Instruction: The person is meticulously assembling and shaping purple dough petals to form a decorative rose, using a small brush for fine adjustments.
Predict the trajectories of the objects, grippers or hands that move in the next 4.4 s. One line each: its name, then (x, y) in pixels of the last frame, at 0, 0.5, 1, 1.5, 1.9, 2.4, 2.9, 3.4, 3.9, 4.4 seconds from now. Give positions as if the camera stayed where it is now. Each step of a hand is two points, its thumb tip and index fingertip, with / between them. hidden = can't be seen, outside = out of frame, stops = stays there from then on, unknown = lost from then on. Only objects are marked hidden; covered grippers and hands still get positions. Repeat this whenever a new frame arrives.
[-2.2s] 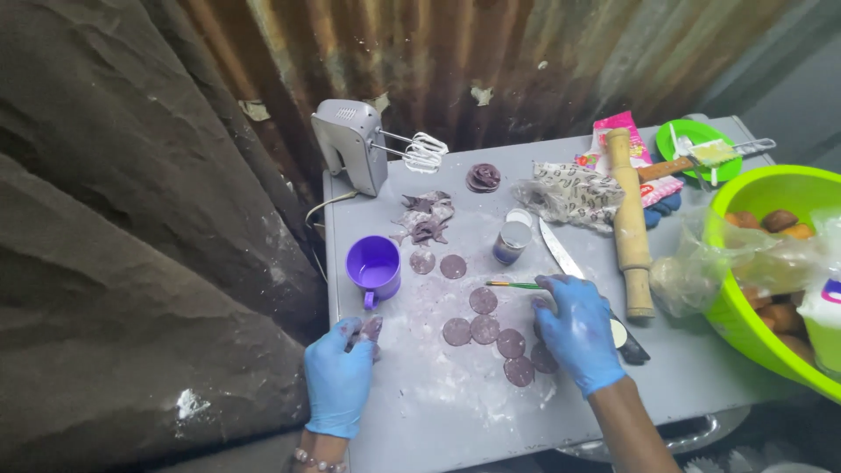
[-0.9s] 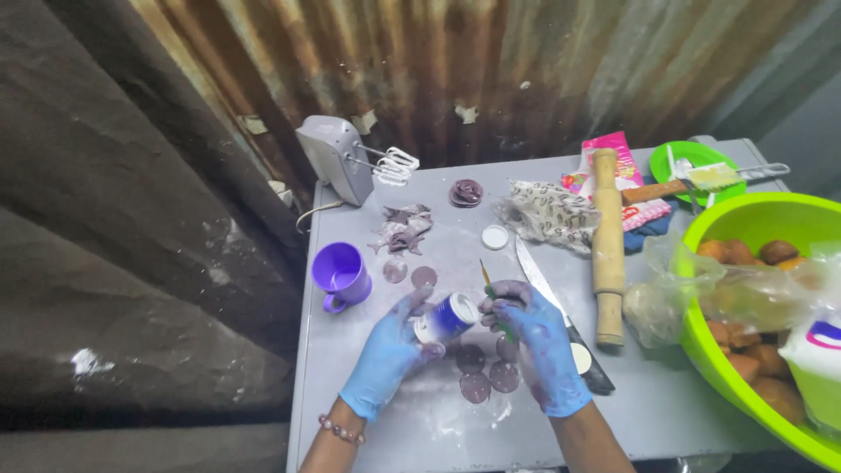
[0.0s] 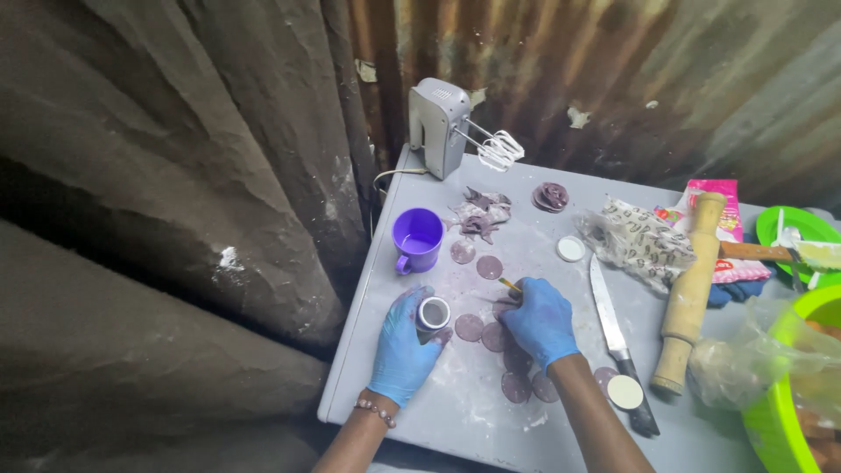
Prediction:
green paintbrush: (513, 288) (525, 282) (546, 302) (554, 306) (549, 298) (560, 289) (586, 298) (608, 284) (613, 276) (630, 277)
small white jar with blue label: (432, 315) (430, 315) (417, 315) (431, 319) (434, 317) (438, 302) (475, 290) (534, 289) (555, 295) (559, 292)
purple dough disc: (503, 309) (492, 297) (501, 307) (507, 308) (503, 303) (515, 291) (538, 293) (565, 287) (576, 280) (591, 275)
left hand: (447, 333)/(429, 289) (449, 331)/(425, 287) (394, 294)/(414, 293) (411, 294)/(417, 298) (417, 299)/(424, 297) (451, 299)/(434, 268) (471, 261)/(483, 251) (540, 270)/(539, 268) (549, 274)/(556, 279) (574, 314)/(560, 264)
right hand: (507, 311)/(515, 305) (494, 300)/(496, 295) (515, 312)/(508, 305) (524, 315)/(516, 307) (521, 306)/(511, 299) (530, 290)/(520, 286) (558, 295)/(549, 292) (579, 285)/(570, 282) (581, 279)/(573, 275) (606, 272)/(596, 270)

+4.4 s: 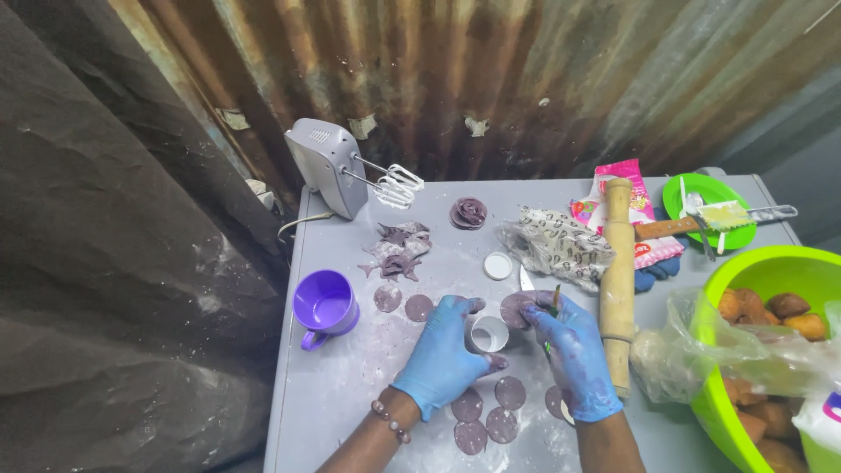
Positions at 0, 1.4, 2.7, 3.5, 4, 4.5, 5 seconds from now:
green paintbrush: (553, 309) (520, 303) (537, 308) (537, 313) (539, 320) (551, 327) (547, 332)
purple dough disc: (516, 310) (495, 317) (492, 320) (494, 317) (494, 323) (485, 323) (485, 323)
left hand: (506, 362)/(483, 304) (498, 352)/(509, 321) (481, 327)/(497, 307) (483, 332)/(502, 304) (488, 325)/(490, 311) (482, 340)/(479, 289) (477, 362)/(459, 299)
right hand: (529, 309)/(519, 306) (504, 314)/(492, 303) (508, 317)/(504, 301) (508, 321)/(501, 309) (510, 325)/(506, 311) (527, 325)/(519, 311) (529, 332)/(515, 315)

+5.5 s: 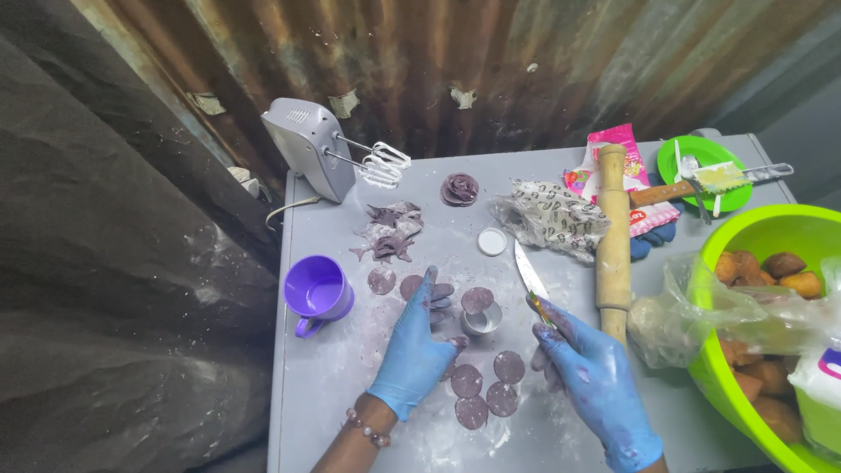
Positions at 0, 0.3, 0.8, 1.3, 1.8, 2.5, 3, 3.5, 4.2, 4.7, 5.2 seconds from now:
green paintbrush: (549, 322) (509, 315) (324, 290) (307, 260) (311, 264) (542, 288) (522, 305) (531, 305) (531, 316) (534, 314) (538, 302)
left hand: (464, 340)/(430, 267) (375, 342)/(376, 315) (302, 331)/(303, 325) (306, 332)/(306, 325) (280, 360)/(254, 343) (471, 354)/(440, 279) (483, 342)/(453, 261) (477, 342)/(466, 268) (481, 343)/(476, 278) (481, 344)/(475, 279) (478, 343)/(469, 273)
right hand: (542, 329)/(532, 301) (515, 338)/(486, 293) (326, 278)/(320, 279) (305, 261)/(300, 256) (312, 267)/(299, 260) (569, 296)/(563, 280) (541, 314)/(536, 297) (545, 312)/(540, 299) (544, 325)/(534, 311) (550, 325)/(543, 308) (553, 309)/(551, 296)

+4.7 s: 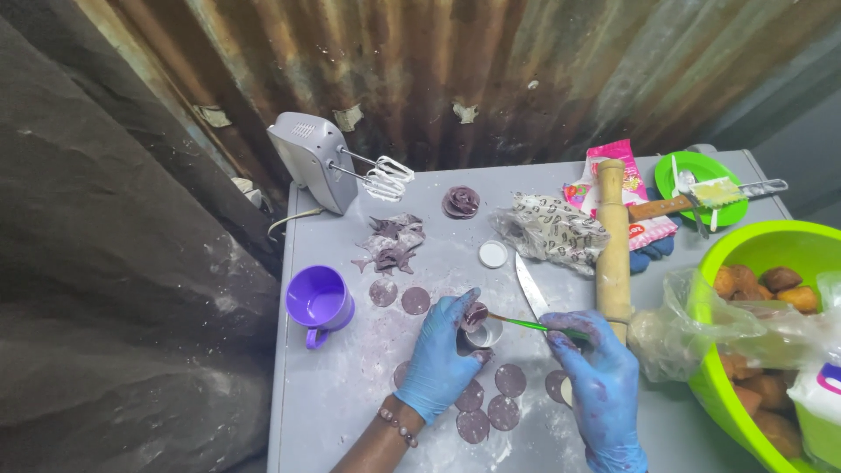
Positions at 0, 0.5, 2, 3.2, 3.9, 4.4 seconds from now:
green paintbrush: (536, 326) (541, 313) (551, 337) (562, 331) (426, 370) (373, 380)
left hand: (482, 355)/(477, 290) (480, 354)/(472, 284) (488, 353)/(470, 284) (491, 356)/(464, 286) (419, 354)/(423, 366) (371, 383)/(360, 365)
right hand: (552, 337)/(545, 320) (555, 321)/(553, 308) (547, 337)/(539, 324) (579, 337)/(572, 322) (504, 359)/(497, 355) (518, 390)/(508, 369)

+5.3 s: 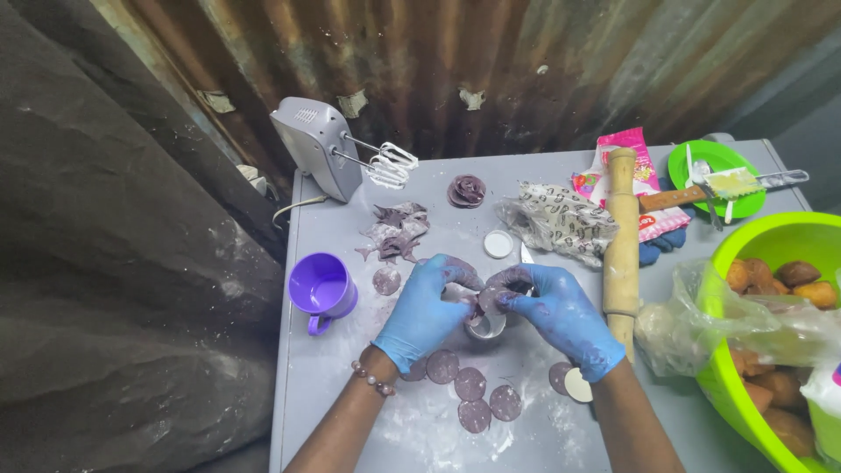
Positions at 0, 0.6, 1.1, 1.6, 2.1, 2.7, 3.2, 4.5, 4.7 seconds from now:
left hand: (477, 300)/(482, 284) (478, 307)/(472, 303) (471, 306)/(472, 292) (488, 314)/(495, 281) (491, 315)/(491, 295) (480, 317)/(488, 297) (474, 312)/(486, 294) (468, 338)/(442, 288) (470, 347)/(442, 295)
right hand: (485, 297)/(483, 288) (491, 296)/(484, 289) (489, 300)/(482, 294) (494, 295)/(488, 291) (495, 294)/(487, 293) (508, 299)/(497, 294) (507, 302)/(497, 294) (523, 314)/(515, 293) (514, 307)/(507, 288)

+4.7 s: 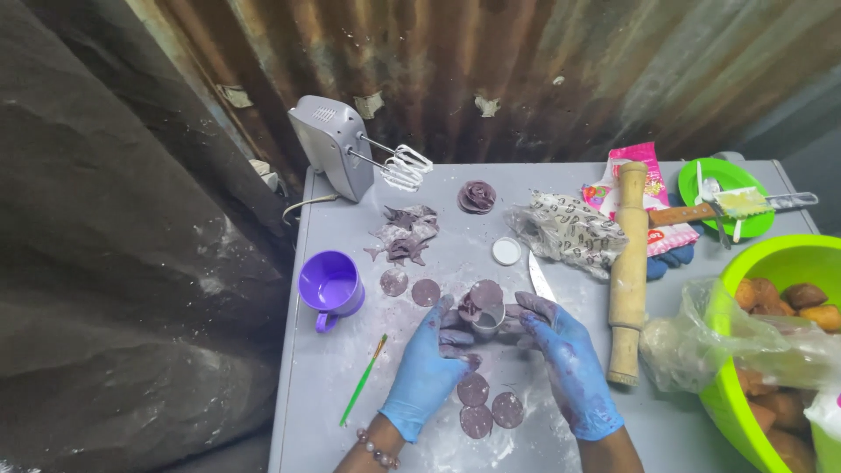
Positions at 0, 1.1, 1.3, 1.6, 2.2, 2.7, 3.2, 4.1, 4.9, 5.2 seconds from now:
green paintbrush: (363, 380) hidden hidden (347, 386) (341, 261) (336, 278) (502, 246) (549, 315) (552, 326) (553, 316)
small white jar with blue label: (484, 317) (484, 317) (484, 317) (484, 317) (484, 317) (484, 317) (484, 317) (499, 319) stops
purple dough disc: (469, 307) (469, 307) (469, 307) (469, 307) (469, 307) (469, 307) (469, 307) (488, 328) stops
left hand: (475, 352)/(449, 298) (348, 412)/(337, 405) (339, 410)/(328, 409) (323, 396)/(323, 391) (327, 329)/(330, 322) (330, 341)/(320, 323) (405, 356)/(398, 318) (501, 340)/(491, 269) stops
right hand: (524, 314)/(516, 295) (370, 382)/(365, 390) (372, 384)/(355, 391) (370, 388)/(369, 386) (333, 262)/(320, 257) (333, 281)/(322, 273) (522, 248)/(509, 232) (562, 321)/(558, 303) (566, 331)/(561, 317) (566, 323)/(562, 306)

